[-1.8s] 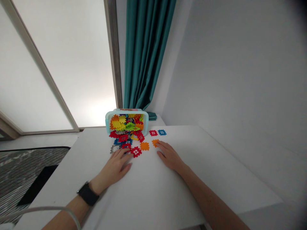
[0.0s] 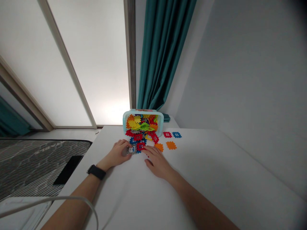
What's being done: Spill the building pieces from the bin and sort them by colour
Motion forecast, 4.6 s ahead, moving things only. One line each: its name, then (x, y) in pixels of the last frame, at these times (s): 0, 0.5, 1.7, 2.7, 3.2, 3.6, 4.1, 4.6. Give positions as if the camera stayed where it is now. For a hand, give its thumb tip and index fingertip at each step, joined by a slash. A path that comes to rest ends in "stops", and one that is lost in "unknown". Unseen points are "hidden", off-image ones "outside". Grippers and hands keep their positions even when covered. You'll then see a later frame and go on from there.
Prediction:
grey piece with white window: (132, 149) (142, 153) (144, 153) (143, 152) (144, 151) (143, 151) (148, 157) (146, 156)
left hand: (130, 155)/(132, 150) (140, 160)/(141, 154) (144, 160)/(141, 145) (141, 160)/(141, 147) (140, 157)/(140, 147) (142, 155)/(140, 149) (144, 154)/(144, 155) (143, 152)/(142, 154)
right hand: (147, 160)/(141, 151) (149, 157)/(145, 150) (147, 153)/(150, 160) (150, 158)/(145, 153) (150, 157)/(146, 152) (150, 157)/(147, 154) (150, 151)/(149, 155) (150, 152)/(149, 156)

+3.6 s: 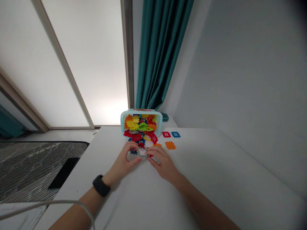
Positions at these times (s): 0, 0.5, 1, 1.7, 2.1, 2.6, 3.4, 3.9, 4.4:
grey piece with white window: (142, 153) (147, 158) (145, 157) (144, 155) (142, 156) (142, 159) (149, 169) (152, 168) (170, 161)
left hand: (141, 157)/(139, 150) (143, 155)/(143, 156) (142, 153)/(141, 155) (142, 156)/(142, 154) (144, 162)/(144, 152) (145, 166)/(145, 157) (148, 176)/(153, 170) (146, 169)/(150, 168) (147, 170)/(150, 168)
right hand: (150, 158)/(146, 156) (149, 152)/(148, 156) (149, 153)/(148, 157) (150, 157)/(145, 156) (149, 160)/(145, 160) (148, 163)/(145, 159) (157, 172)/(152, 169) (156, 184)/(149, 173) (175, 174)/(167, 164)

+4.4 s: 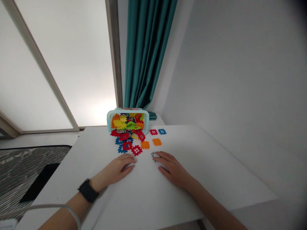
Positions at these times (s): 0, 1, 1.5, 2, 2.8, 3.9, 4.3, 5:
left hand: (134, 167)/(137, 166) (133, 167)/(138, 163) (133, 166)/(137, 164) (120, 154)/(124, 153) (123, 156)/(122, 152) (124, 154)/(123, 153) (128, 155)/(128, 146) (128, 156)/(126, 145)
right hand: (161, 168)/(154, 160) (165, 164)/(158, 157) (166, 161)/(160, 153) (131, 164)/(128, 153) (132, 159)/(126, 152) (136, 152)/(130, 150) (136, 149)/(134, 145) (136, 150)/(135, 142)

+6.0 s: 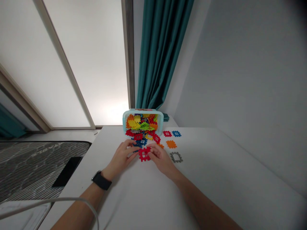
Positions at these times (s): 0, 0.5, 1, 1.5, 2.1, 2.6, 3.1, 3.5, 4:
red window building piece: (144, 153) (145, 150) (143, 148) (143, 150) (144, 149) (144, 150) (147, 149) (156, 144) (169, 133)
left hand: (138, 153)/(141, 150) (144, 162)/(142, 145) (140, 155)/(138, 145) (140, 156)/(139, 146) (140, 155)/(140, 145) (141, 156)/(140, 146) (144, 155)/(143, 143) (146, 153)/(149, 144) (161, 154)/(164, 149)
right hand: (147, 153)/(146, 148) (149, 148)/(151, 151) (148, 151)/(148, 150) (147, 157)/(143, 147) (149, 155)/(143, 148) (149, 156)/(143, 150) (151, 155)/(146, 149) (159, 149)/(155, 144) (174, 139)/(171, 134)

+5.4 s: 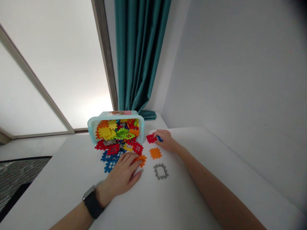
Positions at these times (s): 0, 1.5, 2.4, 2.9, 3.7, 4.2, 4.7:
lime green window building piece: hidden hidden hidden hidden (128, 136) (132, 137) (133, 143)
left hand: (139, 171)/(144, 164) (139, 171)/(144, 163) (139, 171)/(144, 164) (131, 163)/(135, 160) (121, 140)/(123, 139) (120, 138)/(120, 138) (123, 137)/(124, 135)
right hand: (155, 141)/(154, 140) (156, 142)/(154, 140) (155, 142)/(153, 139) (145, 146)/(141, 146) (143, 149)/(140, 150) (149, 140)/(146, 142) (147, 150)/(142, 154)

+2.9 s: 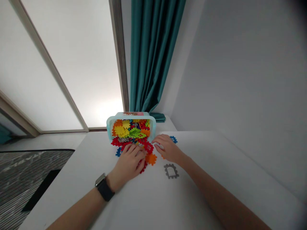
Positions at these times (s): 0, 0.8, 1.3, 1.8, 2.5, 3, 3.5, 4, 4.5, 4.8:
lime green window building piece: (136, 133) (136, 132) (136, 131) (140, 135) (141, 134) (139, 133) (140, 135) (144, 139) (143, 137) (143, 137)
lime green window building piece: hidden (140, 135) (144, 136) (145, 140) (145, 142) (145, 154) (155, 150) (156, 150) (154, 149) (141, 161)
lime green window building piece: hidden hidden hidden (139, 144) (140, 142) (143, 157) (142, 165) stops
left hand: (143, 159)/(147, 157) (134, 138)/(135, 138) (133, 136)/(134, 136) (137, 135)/(137, 134) (138, 135)/(137, 133) (137, 133)/(135, 132) (138, 135)/(136, 134) (142, 139)/(141, 138) (141, 137)/(140, 136) (140, 137)/(139, 136)
right hand: (156, 145)/(152, 145) (155, 148)/(151, 149) (161, 140)/(157, 142) (158, 150)/(153, 153) (151, 148)/(149, 145) (148, 155)/(149, 158) (155, 148)/(151, 150) (159, 152)/(156, 148) (153, 156)/(153, 152) (142, 169)/(142, 164)

